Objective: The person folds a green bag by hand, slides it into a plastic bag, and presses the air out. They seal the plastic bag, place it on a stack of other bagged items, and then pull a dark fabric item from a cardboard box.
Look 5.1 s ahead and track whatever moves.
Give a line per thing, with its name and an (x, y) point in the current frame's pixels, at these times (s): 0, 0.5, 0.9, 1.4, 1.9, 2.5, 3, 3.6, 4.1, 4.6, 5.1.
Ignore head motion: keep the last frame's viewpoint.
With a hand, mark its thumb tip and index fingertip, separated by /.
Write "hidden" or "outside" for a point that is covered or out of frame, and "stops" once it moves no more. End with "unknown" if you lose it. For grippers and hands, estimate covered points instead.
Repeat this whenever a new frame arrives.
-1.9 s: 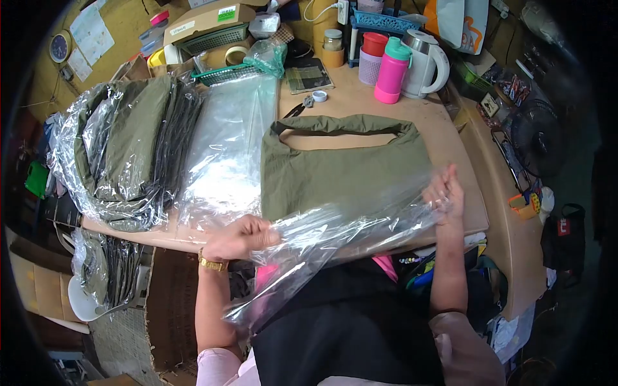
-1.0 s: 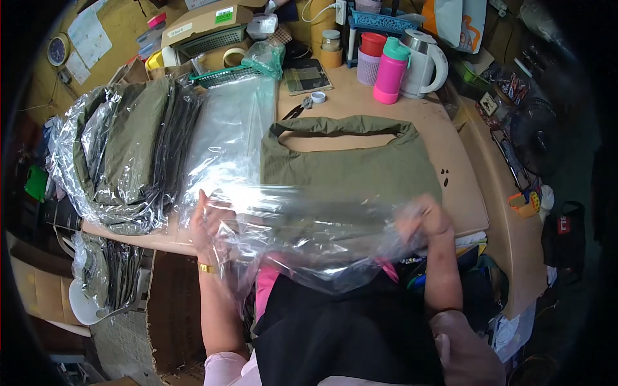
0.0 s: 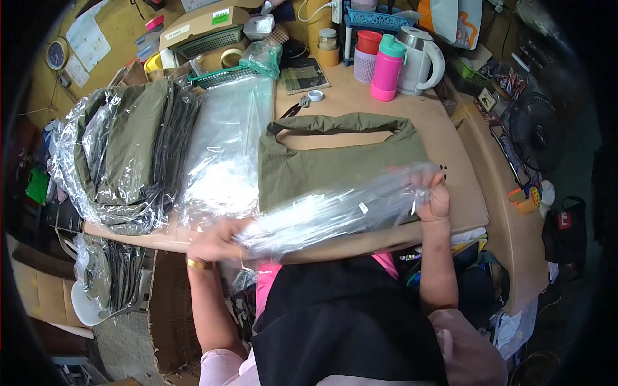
olive green fabric shoulder bag: (344, 174) (344, 174) (344, 174) (344, 174) (355, 190) (401, 208) (345, 189) (367, 197) (371, 176) (410, 159) (366, 164)
clear plastic bag: (328, 214) (324, 217) (324, 219) (295, 115) (323, 132) (315, 163) (240, 144) (242, 153) (299, 124) (374, 139) (365, 171)
left hand: (251, 246)/(260, 228) (226, 222)/(239, 217) (196, 225)/(234, 216) (155, 173)/(169, 152) (337, 202)/(313, 183) (258, 172)/(246, 164) (200, 187)/(195, 183) (188, 199)/(177, 162) (341, 138)/(377, 87) (365, 220)/(418, 143) (369, 290)/(405, 256)
right hand: (432, 165)/(419, 171) (427, 181)/(419, 200) (443, 188)/(421, 187) (407, 188)/(403, 155) (420, 243)/(410, 220) (397, 175)/(391, 165) (328, 170)/(319, 171) (354, 166)/(348, 157) (344, 126)/(350, 112) (367, 114)/(364, 90) (325, 175)/(321, 151)

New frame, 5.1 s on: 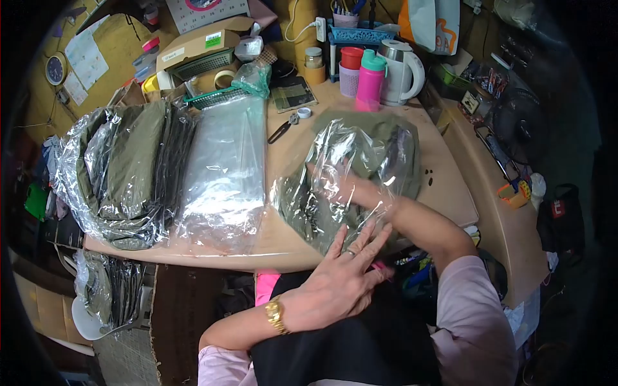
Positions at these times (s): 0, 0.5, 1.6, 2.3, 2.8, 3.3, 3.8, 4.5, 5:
olive green fabric shoulder bag: (352, 174) (363, 208) (386, 194) (400, 200) (408, 201) (395, 205) (393, 208) (388, 205) (378, 193)
clear plastic bag: (350, 179) (361, 209) (386, 188) (399, 203) (406, 210) (392, 214) (390, 212) (385, 210) (380, 204)
left hand: (359, 286)/(389, 251) (398, 166)/(367, 121) (353, 244)/(336, 206) (346, 229)/(318, 189) (342, 247)/(314, 207) (305, 205)/(288, 187) (319, 203)/(319, 191) (334, 225)/(310, 191) (324, 242)/(292, 204)
right hand: (315, 187)/(310, 164) (294, 211)/(290, 175) (345, 181)/(342, 155) (342, 195)/(342, 167) (351, 177)/(360, 150) (329, 192)/(322, 172) (322, 192)/(324, 185) (344, 206)/(340, 200) (320, 207)/(317, 176)

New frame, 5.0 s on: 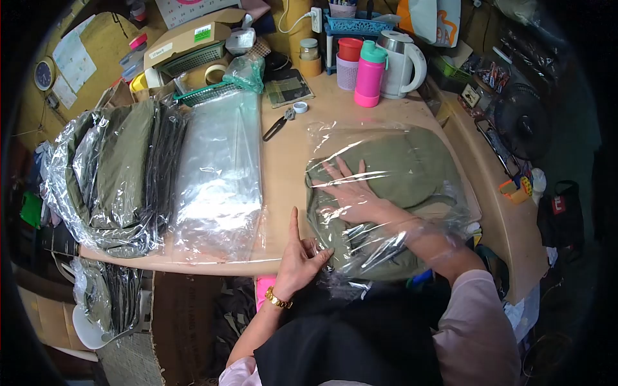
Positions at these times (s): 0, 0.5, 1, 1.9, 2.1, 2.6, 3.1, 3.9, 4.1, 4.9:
olive green fabric shoulder bag: (381, 193) (356, 206) (337, 211) (318, 215) (316, 220) (314, 224) (287, 206) (261, 210) stops
clear plastic bag: (384, 205) (355, 222) (346, 223) (344, 219) (346, 219) (345, 221) (325, 202) (329, 198) (325, 195) (310, 205)
left hand: (327, 247)/(292, 208) (265, 213)/(229, 186) (263, 210)/(243, 194) (273, 223)/(246, 203) (275, 232)/(256, 213) (272, 234)/(258, 237) (230, 193)/(233, 196) (206, 203)/(208, 211) (208, 211)/(207, 221) (209, 202)/(206, 212)
right hand: (321, 209)/(317, 176) (280, 223)/(269, 187) (345, 174)/(353, 152) unknown

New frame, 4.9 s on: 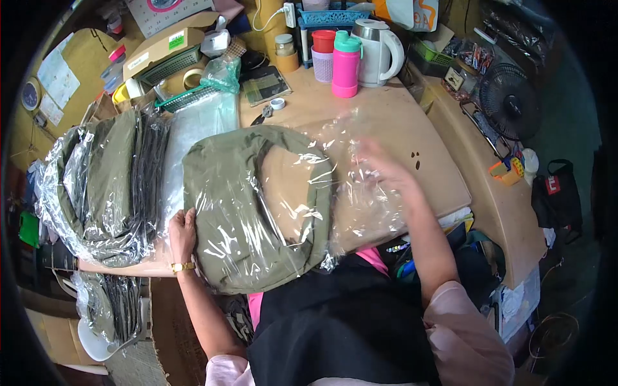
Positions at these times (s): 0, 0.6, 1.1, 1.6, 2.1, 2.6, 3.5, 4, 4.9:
olive green fabric shoulder bag: (241, 207) (227, 221) (201, 224) (204, 215) (210, 222) stops
clear plastic bag: (290, 201) (274, 203) (263, 202) (265, 203) (279, 205) (262, 213) (249, 220) stops
left hand: (192, 206)/(191, 215) (183, 215)/(166, 211) (163, 211)/(149, 207) (150, 212)/(128, 199) (251, 150)/(251, 147) (177, 170)/(175, 175) (295, 173)/(282, 176) (292, 197)/(289, 193) (296, 219)/(316, 194)
right hand: (354, 147)/(352, 146) (373, 144)/(365, 143) (384, 150)/(383, 149) (358, 151)/(359, 152) (368, 155)/(363, 162) (394, 154)/(393, 154) (316, 164)/(326, 160) (313, 169)/(320, 175) (311, 155)/(315, 155)

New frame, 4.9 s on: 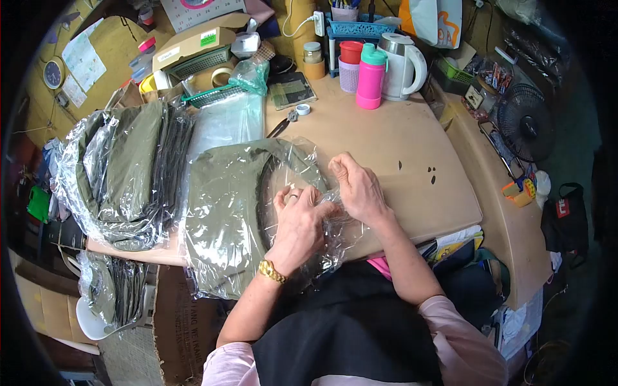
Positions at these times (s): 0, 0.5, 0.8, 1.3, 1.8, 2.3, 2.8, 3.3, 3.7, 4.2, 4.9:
left hand: (314, 220)/(335, 198) (324, 201)/(327, 193) (328, 211)/(321, 207) (317, 198)/(307, 189) (329, 199)/(327, 194) (332, 206)/(331, 198) (338, 211)/(335, 198) (338, 207)/(336, 194) (336, 209)/(338, 199) (341, 207)/(340, 196) (331, 199)/(328, 200)
right hand: (334, 161)/(337, 161) (334, 167)/(311, 175) (332, 178)/(336, 158) (319, 194)/(319, 195) (336, 188)/(332, 185) (335, 197)/(342, 199) (344, 200)/(340, 194) (346, 200)/(347, 206) (345, 202)/(341, 205) (350, 190)/(349, 195) (344, 199)/(346, 200)

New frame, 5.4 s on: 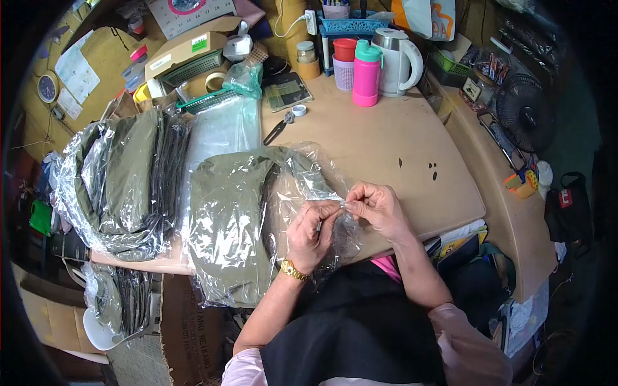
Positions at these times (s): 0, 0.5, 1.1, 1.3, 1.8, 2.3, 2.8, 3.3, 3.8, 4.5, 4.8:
olive green fabric shoulder bag: (237, 224) (237, 224) (266, 213) (273, 215) (273, 215) (273, 215) (273, 215) (273, 216) (346, 195) (306, 198) (302, 192)
clear plastic bag: (268, 224) (271, 224) (302, 209) (299, 215) (305, 208) (305, 208) (319, 202) (313, 193) (301, 131) (259, 210) (266, 201)
left hand: (335, 207)/(334, 207) (333, 210)/(332, 210) (286, 196)/(265, 173) (296, 197)/(277, 174) (292, 200)/(274, 179) (304, 215)/(290, 192) unknown
right hand: (345, 202)/(346, 202) (356, 183)/(359, 188) (418, 137)/(407, 141) (370, 177)/(377, 181) (457, 111)/(452, 110) (364, 186)/(375, 171) (405, 163)/(410, 152) (379, 75)/(368, 62) outside (307, 205)/(308, 175) (305, 198)/(305, 169)

